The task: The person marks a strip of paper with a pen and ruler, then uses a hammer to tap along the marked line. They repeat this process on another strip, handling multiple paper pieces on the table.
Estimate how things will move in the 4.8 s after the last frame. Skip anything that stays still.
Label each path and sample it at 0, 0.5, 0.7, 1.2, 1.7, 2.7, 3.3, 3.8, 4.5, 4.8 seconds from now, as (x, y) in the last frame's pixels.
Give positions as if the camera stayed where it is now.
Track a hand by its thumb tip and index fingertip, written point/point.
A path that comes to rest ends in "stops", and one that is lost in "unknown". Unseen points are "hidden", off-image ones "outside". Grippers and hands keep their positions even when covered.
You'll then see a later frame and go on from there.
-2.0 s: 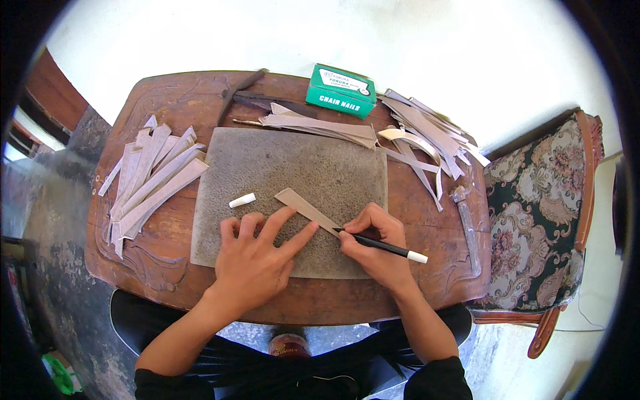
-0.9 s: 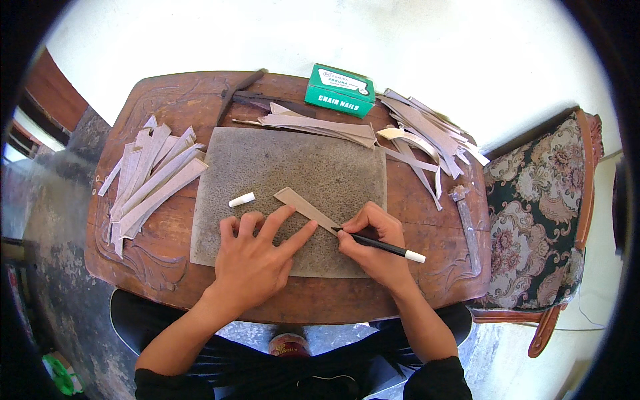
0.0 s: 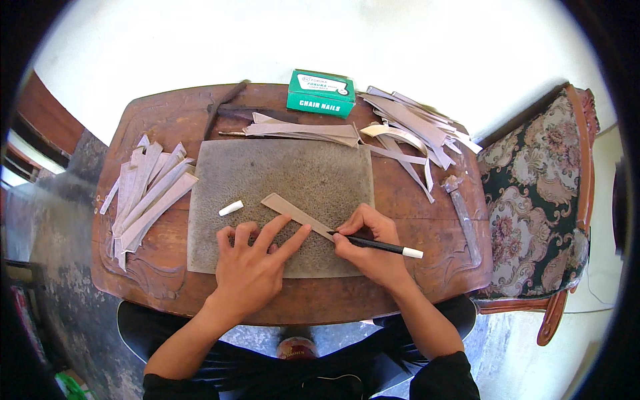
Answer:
black pen with white end: (377, 244) (375, 246) (374, 246) (374, 247) (388, 252) (382, 251) (380, 251) (388, 249) (386, 256) (385, 253)
right hand: (336, 238)/(347, 235) (334, 240)/(347, 236) (335, 239)/(347, 236) (334, 239)/(345, 234) (347, 244)/(357, 237) (343, 244)/(354, 241) (341, 244)/(353, 240) (346, 241)/(357, 235) (347, 248)/(359, 245) (346, 245)/(357, 242)

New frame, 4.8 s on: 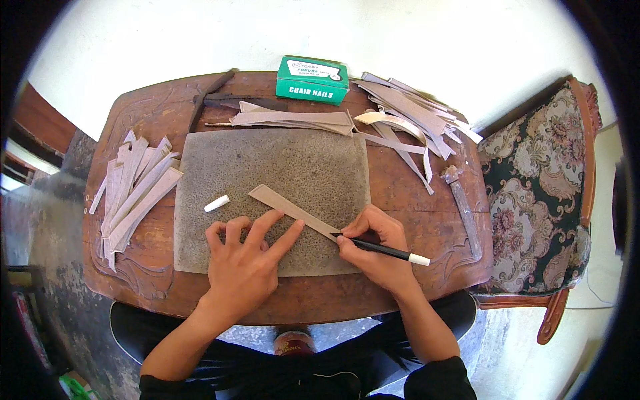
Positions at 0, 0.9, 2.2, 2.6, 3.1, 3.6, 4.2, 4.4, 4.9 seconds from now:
black pen with white end: (381, 248) (379, 249) (387, 248) (386, 248) (385, 249) (384, 250) (391, 256) (391, 250) (390, 250)
left hand: (263, 251)/(297, 225) (263, 250)/(296, 223) (297, 260)/(309, 231) (298, 259)/(309, 231) (297, 260)/(310, 230) (298, 260)/(309, 230) (293, 256)/(304, 226) (293, 257)/(308, 229) (296, 259)/(309, 231)

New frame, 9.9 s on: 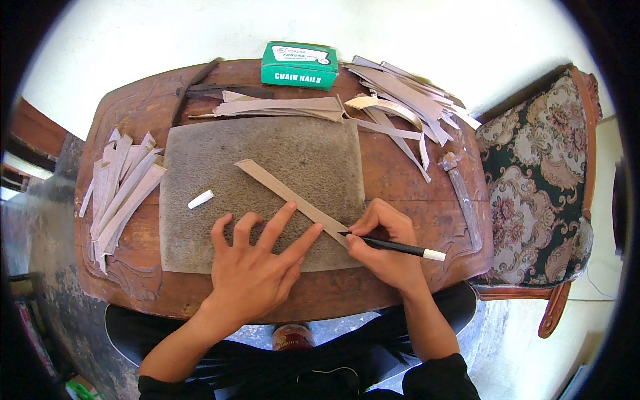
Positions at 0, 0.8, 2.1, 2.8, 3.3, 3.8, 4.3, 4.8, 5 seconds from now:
black pen with white end: (392, 246) (391, 246) (398, 247) (397, 248) (398, 246) (400, 257) stops
left hand: (292, 259)/(314, 230) (292, 258)/(313, 230) (306, 265)/(323, 237) stops
right hand: (350, 238)/(361, 233) (348, 237)/(360, 234) (353, 239)/(366, 235) (353, 241)/(365, 236) (354, 240)/(365, 235) (358, 245)/(369, 242) stops

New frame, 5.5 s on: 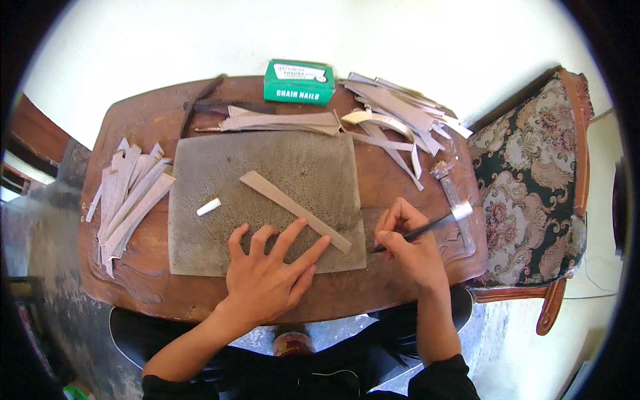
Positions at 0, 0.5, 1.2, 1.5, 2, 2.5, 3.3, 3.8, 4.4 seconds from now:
tan paper strip: (295, 208) (297, 208) (284, 205) (277, 209) (268, 229) stops
black pen with white end: (421, 230) (330, 193) (298, 201) stops
small metal punch: (210, 130) (210, 130) (210, 130) (210, 130) (210, 130) (210, 130) (209, 117) (261, 193) (271, 202)
left hand: (307, 269)/(324, 242) (291, 256)/(304, 228) (235, 228)/(236, 200) (265, 253)/(269, 224) (260, 253)/(261, 221) (262, 247)/(262, 224) (264, 250)/(266, 224) (262, 250)/(262, 222) (255, 251)/(259, 226)
right hand: (372, 238)/(384, 232) (340, 213)/(350, 197) (307, 225)/(309, 214) (307, 227)/(309, 218) (305, 240)/(304, 228) (254, 157)/(259, 150) (215, 125)/(220, 119) (267, 199)/(271, 189) (235, 114)/(242, 103)

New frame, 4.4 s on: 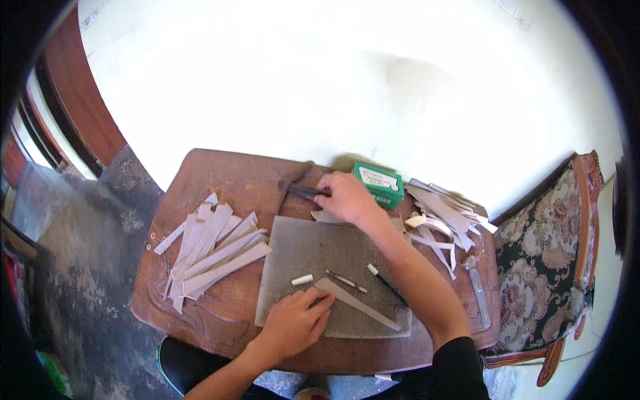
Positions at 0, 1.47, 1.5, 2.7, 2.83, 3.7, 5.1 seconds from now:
small metal punch: (346, 281) (353, 283) (352, 283) (312, 265) (312, 265) (322, 266) (329, 270)
dark hammer with long head: (308, 192) (427, 288) (429, 294) (395, 286) (395, 285) (408, 280) (382, 271)
left hand: (326, 317)/(333, 298) (342, 284)/(340, 279) (341, 285)/(340, 279) (315, 274)/(314, 270) (316, 273)/(315, 269) (322, 276)/(320, 268) (328, 278)/(324, 270)
right hand: (319, 200)/(324, 191) (429, 301)/(413, 285) (431, 305)/(414, 289) (386, 299)/(378, 291) (386, 298)/(378, 291) (409, 288)/(389, 281) (376, 302)/(381, 273)

